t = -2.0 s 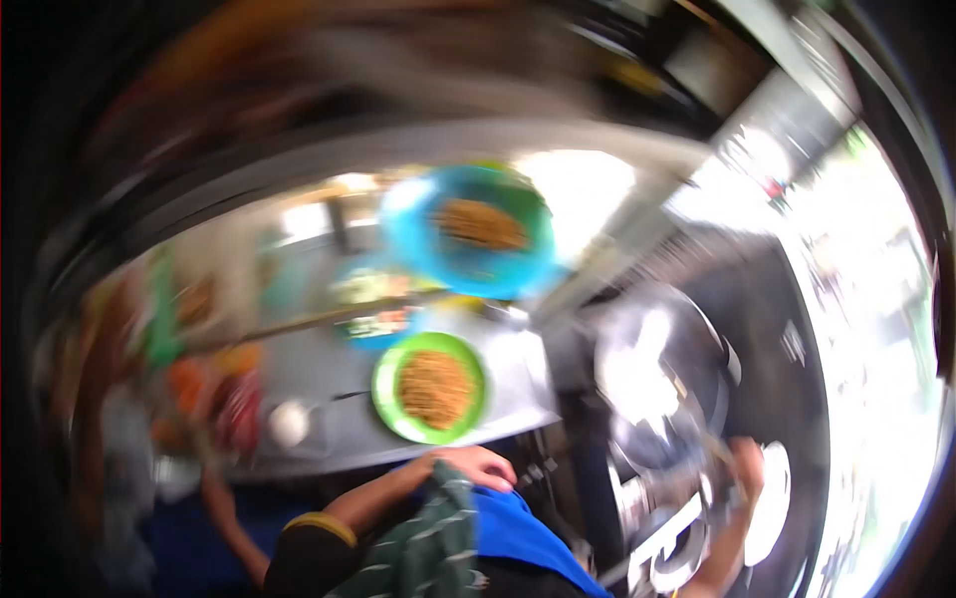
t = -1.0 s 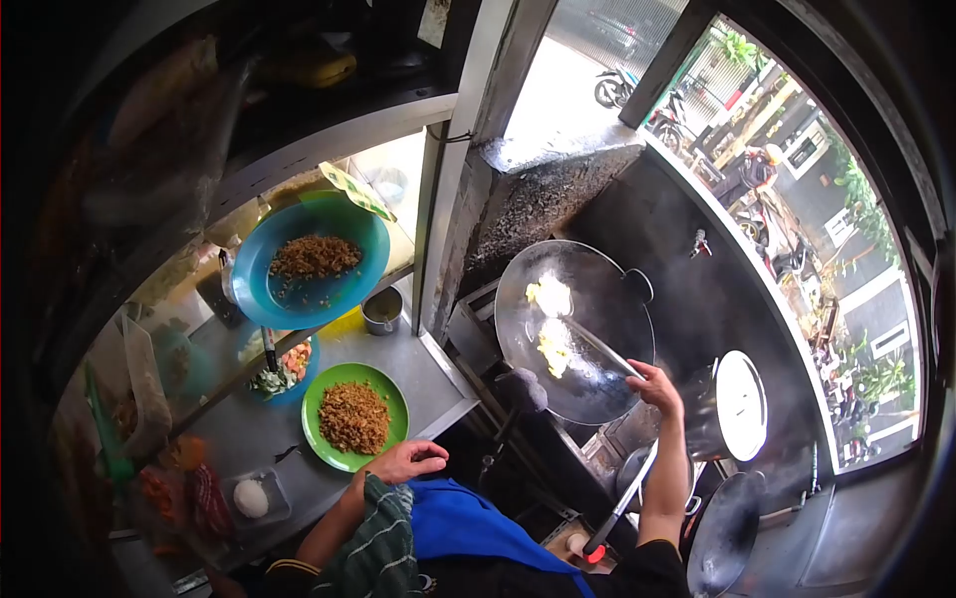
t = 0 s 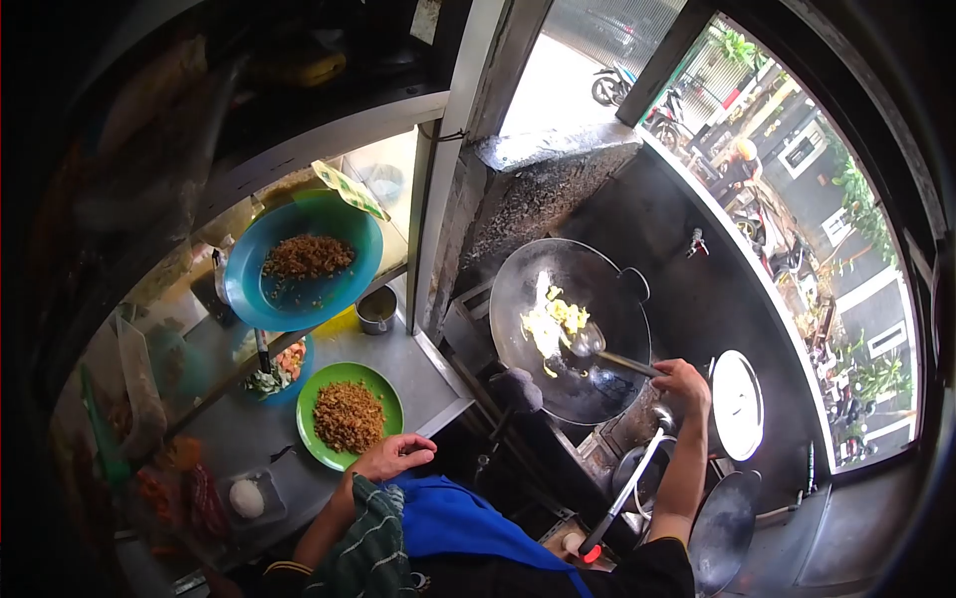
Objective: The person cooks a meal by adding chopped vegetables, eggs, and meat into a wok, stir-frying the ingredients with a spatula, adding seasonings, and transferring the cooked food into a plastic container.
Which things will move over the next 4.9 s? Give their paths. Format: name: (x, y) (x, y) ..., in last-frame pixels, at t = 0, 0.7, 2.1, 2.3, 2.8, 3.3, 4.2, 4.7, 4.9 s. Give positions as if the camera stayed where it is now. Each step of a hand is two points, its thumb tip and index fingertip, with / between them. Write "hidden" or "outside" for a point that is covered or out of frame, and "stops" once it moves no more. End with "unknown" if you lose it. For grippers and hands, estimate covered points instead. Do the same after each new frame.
long metal wok ladle: (620, 359) (577, 339) (646, 395) (656, 400) (679, 409) (688, 412) (675, 394) (616, 411) (598, 355)
small steel cup: (376, 309) (376, 309) (542, 324) (573, 325) (598, 331) (615, 332) (603, 327) (476, 333) (408, 335)
yellow scrambled egg: (554, 321) (543, 305) (619, 308) (633, 317) (665, 330) (674, 339) (596, 339) (565, 338) (569, 306)
left hand: (431, 456)/(435, 449) (403, 405)/(398, 390) (537, 351)/(526, 314) (568, 352)/(565, 314) (597, 350)/(604, 317) (609, 354)/(615, 319) (604, 354)/(592, 314) (484, 362)/(456, 334) (422, 359)/(388, 342)
right hand: (658, 384)/(655, 368) (602, 385)/(606, 365) (675, 497)/(690, 463) (680, 498)/(698, 466) (691, 503)/(710, 472) (693, 506)/(714, 475) (683, 502)/(699, 473) (658, 432)/(655, 419) (610, 395)/(620, 377)

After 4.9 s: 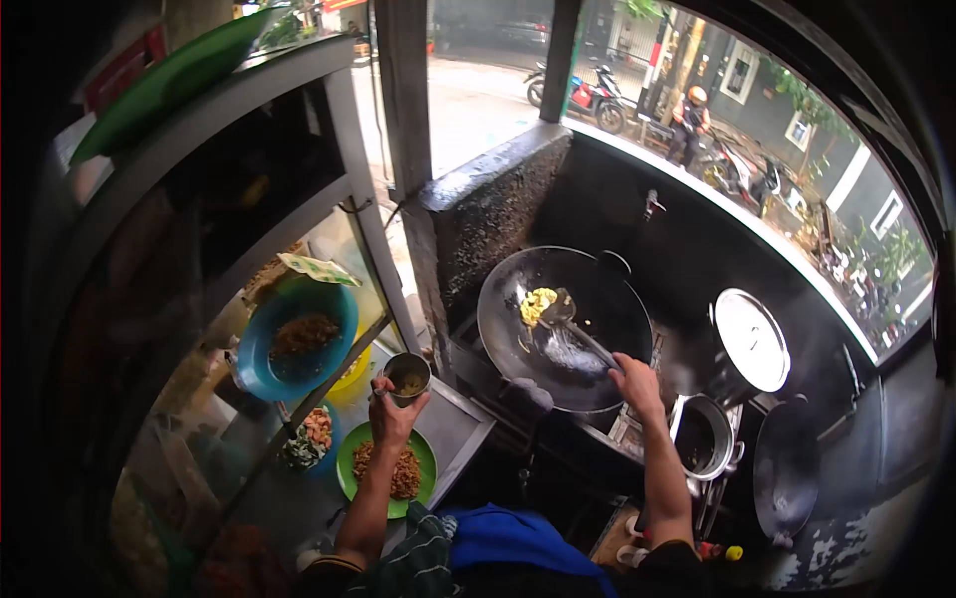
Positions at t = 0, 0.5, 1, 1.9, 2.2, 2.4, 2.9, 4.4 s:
long metal wok ladle: (589, 341) (575, 340) (578, 354) (588, 356) (574, 349) (587, 392) (572, 377) (569, 364)
small steel cup: (406, 377) (378, 375) stops
blue plastic plate for chopped vegetables: (308, 438) (308, 438) (308, 438) (311, 451) (383, 455) (448, 423) (510, 316) (506, 321)
yellow scrambled egg: (538, 305) (524, 310) (536, 322) (562, 309) (549, 303) (553, 328) (580, 339) hidden
left hand: (426, 395)/(391, 388) (395, 391)/(369, 386) (354, 422)/(338, 414) (308, 487)/(296, 478) (358, 500)/(348, 481) (415, 467)/(404, 440) (494, 349)/(482, 330) (472, 345)/(469, 325)
right hand: (613, 374)/(617, 354) (616, 391)/(608, 371) (623, 403)/(604, 378) (621, 397)/(621, 378) (598, 396)/(600, 374) (596, 447)/(606, 421) (615, 466)/(619, 442) (631, 433)/(630, 412)

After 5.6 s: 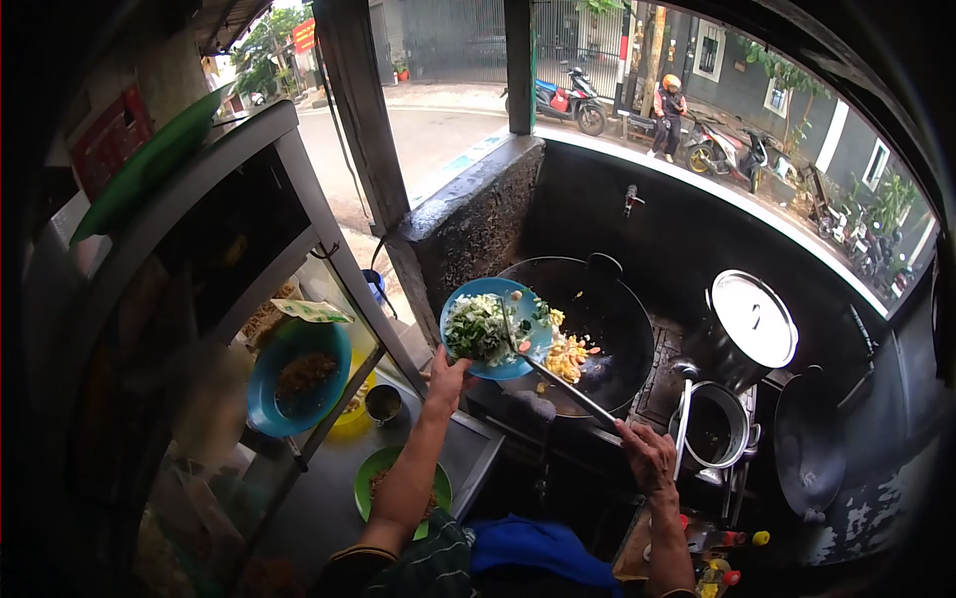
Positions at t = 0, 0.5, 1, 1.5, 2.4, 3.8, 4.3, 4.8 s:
long metal wok ladle: (562, 383) (558, 372) (605, 403) (573, 371) (596, 391) (561, 342) (585, 375) (612, 398)
blue plastic plate for chopped vegetables: (496, 329) (499, 338) (469, 374) (437, 449) (372, 481) (329, 476) stops
large black wok: (571, 336) (571, 336) (571, 336) (571, 336) (571, 336) (571, 336) (571, 336) (562, 356)
grey pot-holder cloth: (530, 407) (530, 407) (530, 407) (530, 407) (530, 407) (530, 407) (530, 407) (532, 434)
left hand: (470, 358)/(463, 343) (473, 367)/(466, 350) (448, 411)/(438, 392) (420, 491)/(407, 472) (373, 523)/(358, 514) (430, 466)/(429, 464) (498, 438)/(506, 434) (540, 423)/(546, 440)
right hand: (632, 440)/(620, 422) (626, 424)/(619, 404) (637, 451)/(639, 430) (593, 417)/(599, 400) (529, 481)/(523, 477) (584, 391)/(586, 366) (616, 419)/(614, 392) (640, 442)/(634, 417)

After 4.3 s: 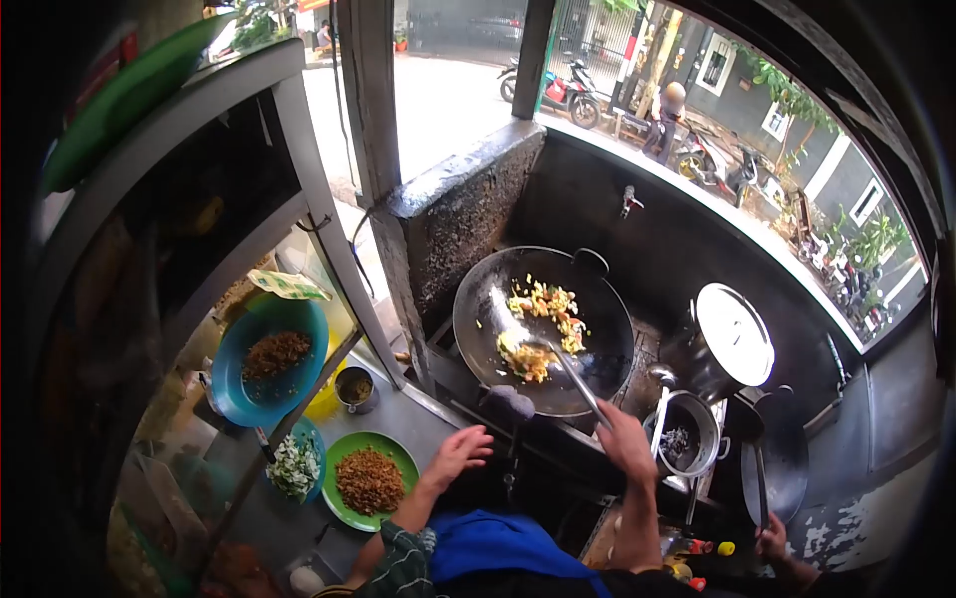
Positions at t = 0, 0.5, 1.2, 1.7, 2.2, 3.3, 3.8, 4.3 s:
long metal wok ladle: (569, 375) (594, 401) (578, 369) (582, 361) (570, 393) (550, 377) (591, 369) (633, 401)
large black wok: (544, 330) (541, 350) (551, 350) (544, 364) (552, 328) (556, 328) (561, 329) (563, 332)
grey pot-holder cloth: (508, 405) (510, 431) (516, 434) (509, 467) (518, 405) (474, 465) (502, 405) (513, 405)
left hand: (476, 433)/(482, 429) (520, 421)/(524, 439) (523, 430)/(526, 441) (521, 458)/(526, 470) (526, 398)/(529, 417) (479, 461)/(484, 456) (505, 397)/(508, 421) (526, 400)/(521, 423)
right hand: (599, 424)/(599, 397) (621, 449)/(617, 424) (601, 423)/(606, 400) (590, 429)/(599, 404) (584, 455)/(591, 432) (584, 425)/(586, 403) (593, 429)/(599, 414) (631, 474)/(641, 455)

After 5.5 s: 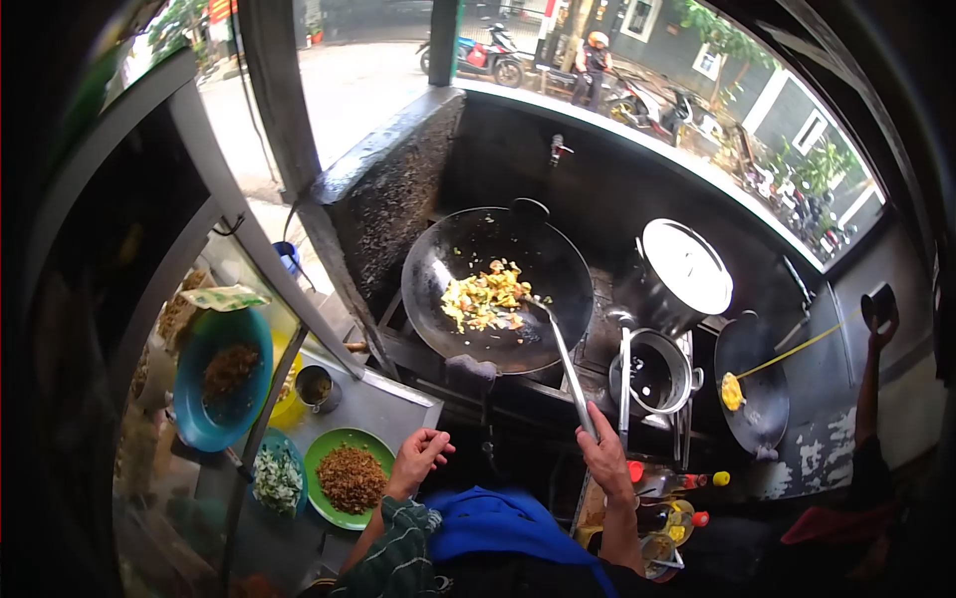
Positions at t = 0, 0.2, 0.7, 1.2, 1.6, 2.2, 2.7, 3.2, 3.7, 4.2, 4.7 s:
long metal wok ladle: (565, 362) (538, 373) (524, 333) (528, 378) (545, 354) (522, 348) (523, 346) (542, 377) (491, 320) (503, 290) (524, 322)
large black wok: (497, 290) (497, 290) (497, 290) (497, 290) (496, 310) (494, 311) (497, 310) (495, 297) (494, 284) stops
grey pot-holder cloth: (471, 372) (471, 372) (471, 372) (471, 372) (475, 392) (479, 389) (487, 395) (479, 377) (472, 371) stops
left hand: (445, 434)/(446, 438) (426, 443)/(427, 446) (404, 458)/(410, 460) (452, 393)/(461, 404) (476, 383)/(483, 394) (483, 386)/(492, 396) (492, 388)/(498, 399) (485, 366)/(488, 374) (447, 435)/(456, 438) (441, 444)/(449, 442) (432, 456)/(437, 451)
right hand: (583, 433)/(591, 406) (580, 422)/(579, 391) (553, 366)/(549, 340) (549, 440)/(555, 411) (573, 407)/(569, 379) (569, 399)/(568, 372) (558, 398)/(559, 373) (564, 449)/(570, 419) (524, 380)/(525, 350) (515, 349)/(521, 323) (539, 382)/(543, 355)

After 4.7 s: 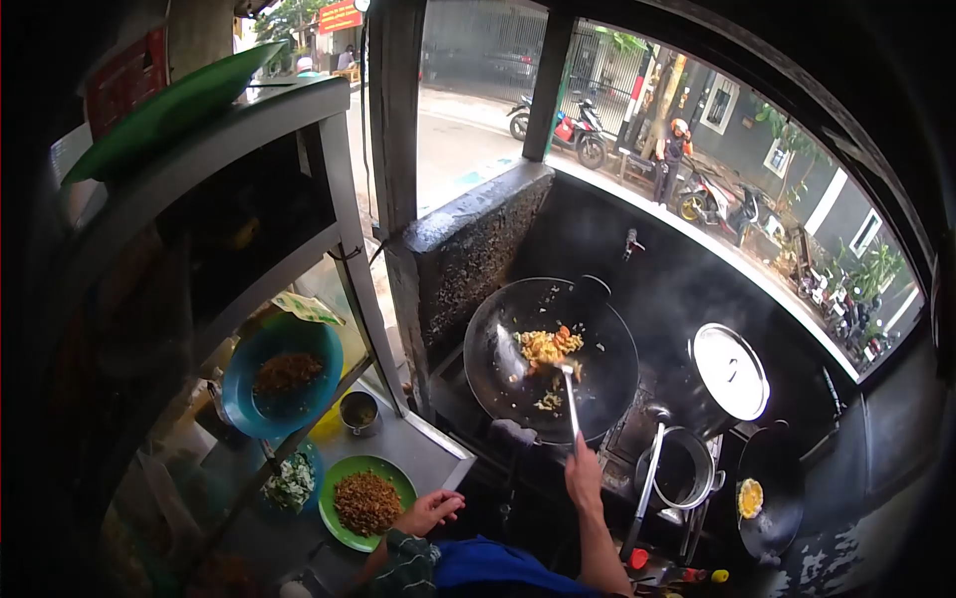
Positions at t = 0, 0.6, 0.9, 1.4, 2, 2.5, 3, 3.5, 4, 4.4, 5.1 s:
long metal wok ladle: (571, 401) (565, 397) (572, 424) (600, 444) (587, 448) (550, 394) (556, 416) (550, 390) (551, 402) (581, 430) (590, 479)
blue plastic plate for chopped vegetables: (290, 477) (290, 477) (290, 477) (290, 477) (290, 477) (290, 477) (290, 477) (292, 479) (298, 491) (436, 459) (550, 341)
large black wok: (551, 360) (551, 360) (552, 365) (535, 409) (551, 380) (551, 363) stops
grey pot-holder cloth: (512, 435) (512, 435) (513, 439) (499, 498) (515, 453) (509, 432) stops
left hand: (456, 501)/(461, 499) (487, 462)/(491, 465) (520, 432)/(521, 443) (509, 485)/(516, 496) (522, 448)/(527, 456) (508, 491)/(510, 496) (410, 494)/(415, 494) (305, 507)/(302, 506) (302, 535)/(300, 530) (412, 505)/(403, 477) (520, 376)/(536, 340)
right hand: (571, 458)/(581, 435) (567, 456)/(577, 432) (579, 478)/(584, 451) (621, 499)/(625, 473) (590, 511)/(602, 486) (569, 442)/(576, 417) (564, 477)/(574, 453) (570, 440)/(576, 417) (565, 454)/(574, 430) (582, 489)/(591, 468) (586, 537)/(600, 513)

